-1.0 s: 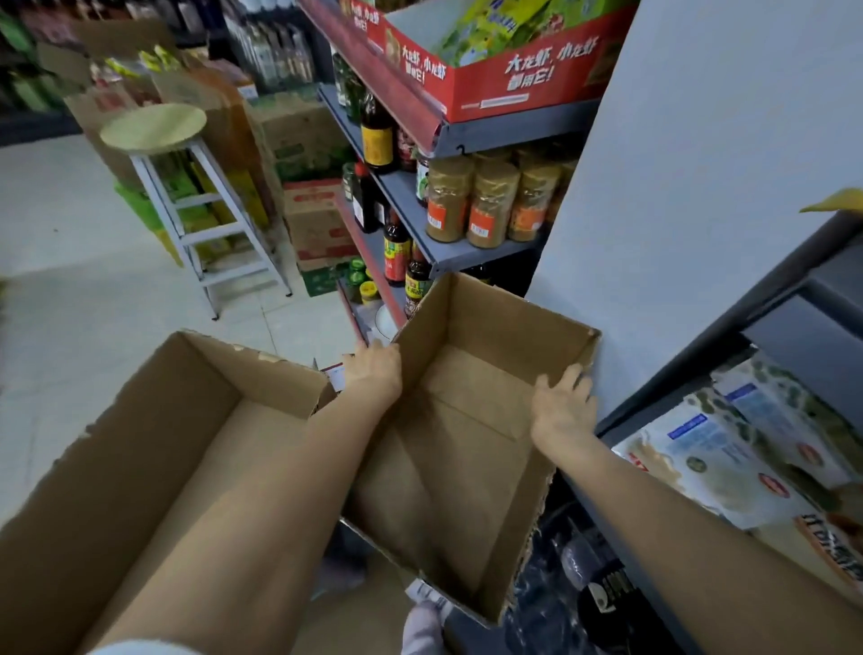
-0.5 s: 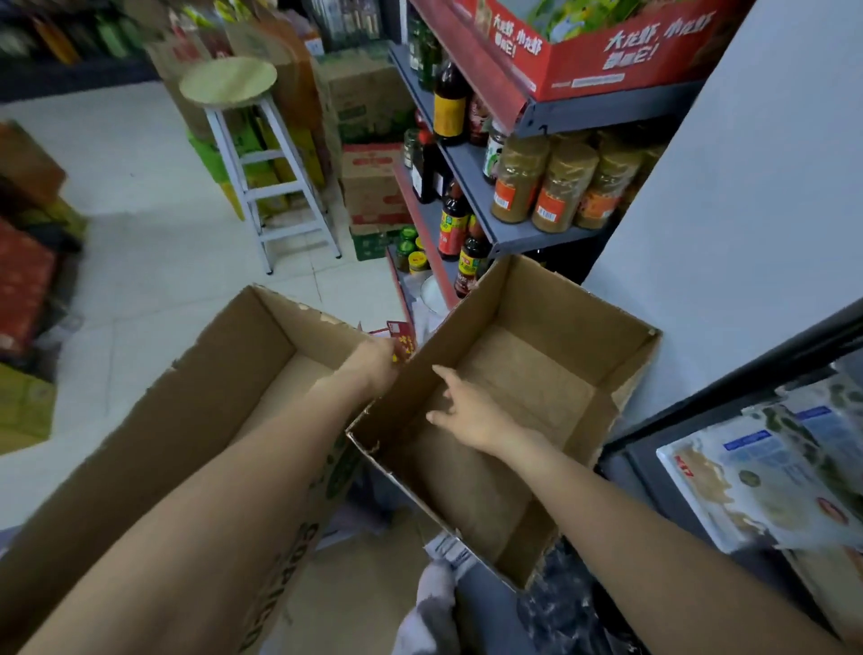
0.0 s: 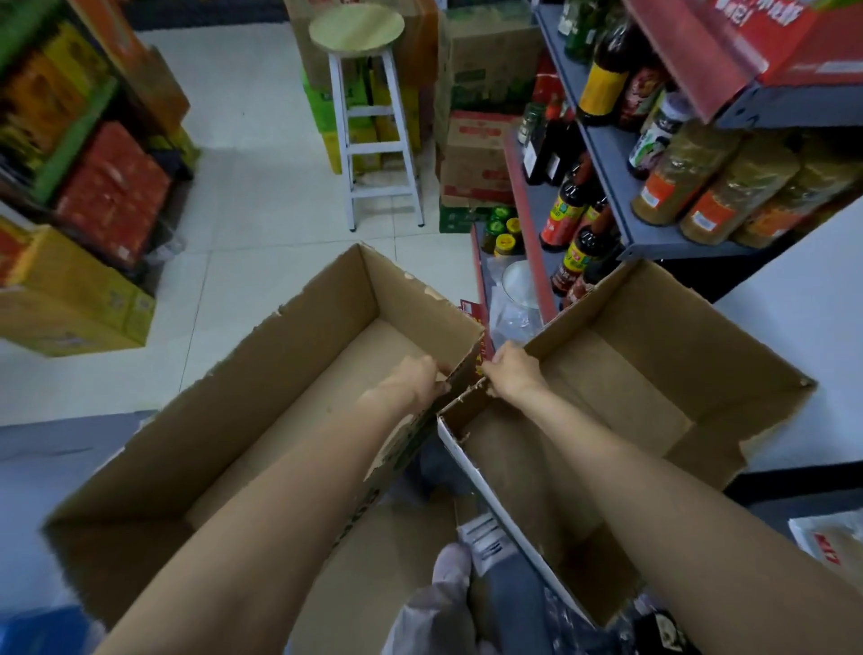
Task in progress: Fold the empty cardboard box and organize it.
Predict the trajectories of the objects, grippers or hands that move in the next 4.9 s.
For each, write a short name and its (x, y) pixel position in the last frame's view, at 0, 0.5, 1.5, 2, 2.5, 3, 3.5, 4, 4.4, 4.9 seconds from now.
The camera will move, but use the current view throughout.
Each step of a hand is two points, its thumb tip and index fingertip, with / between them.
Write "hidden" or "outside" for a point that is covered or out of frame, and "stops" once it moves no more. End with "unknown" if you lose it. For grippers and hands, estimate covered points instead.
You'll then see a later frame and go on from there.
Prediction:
green and white cardboard box: (614, 432) (617, 448) (546, 476) (515, 538) (567, 518) (21, 378) outside outside outside outside
long brown cardboard box: (270, 439) (281, 445) (293, 418) (315, 416) stops
left hand: (448, 382)/(451, 372) (453, 366)/(462, 370) (350, 473)/(360, 451) (394, 425)/(424, 368) (392, 75)/outside unknown
right hand: (481, 361)/(490, 363) (503, 360)/(502, 374) (402, 448)/(401, 443) (437, 401)/(435, 351) (427, 97)/outside unknown

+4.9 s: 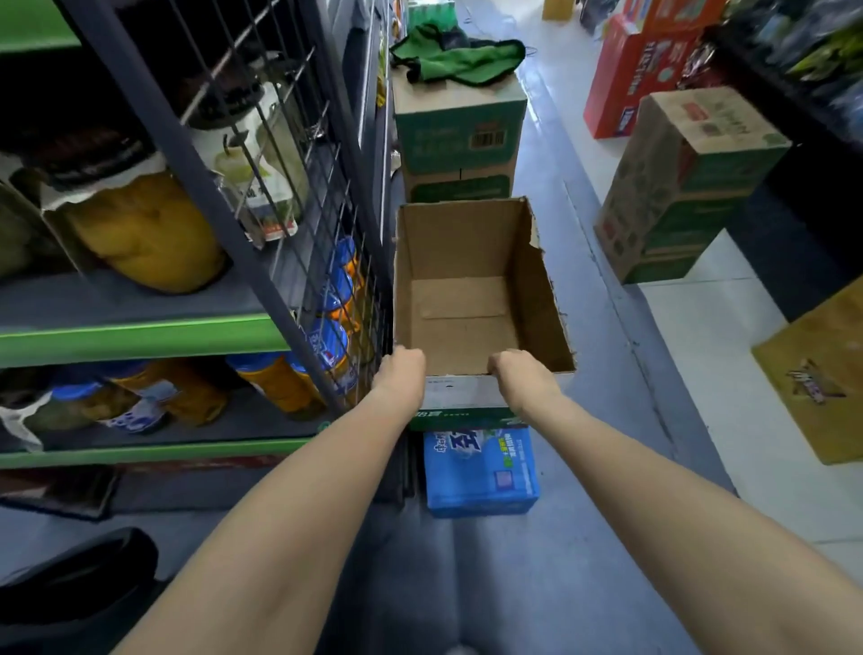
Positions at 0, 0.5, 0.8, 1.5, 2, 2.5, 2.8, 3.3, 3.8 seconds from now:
long brown cardboard box: outside outside outside outside outside (750, 544) (676, 284) (500, 259) (490, 262)
left hand: (399, 374)/(406, 362) (548, 438)/(547, 432) outside unknown
right hand: (511, 377)/(494, 369) (667, 485)/(644, 452) outside unknown

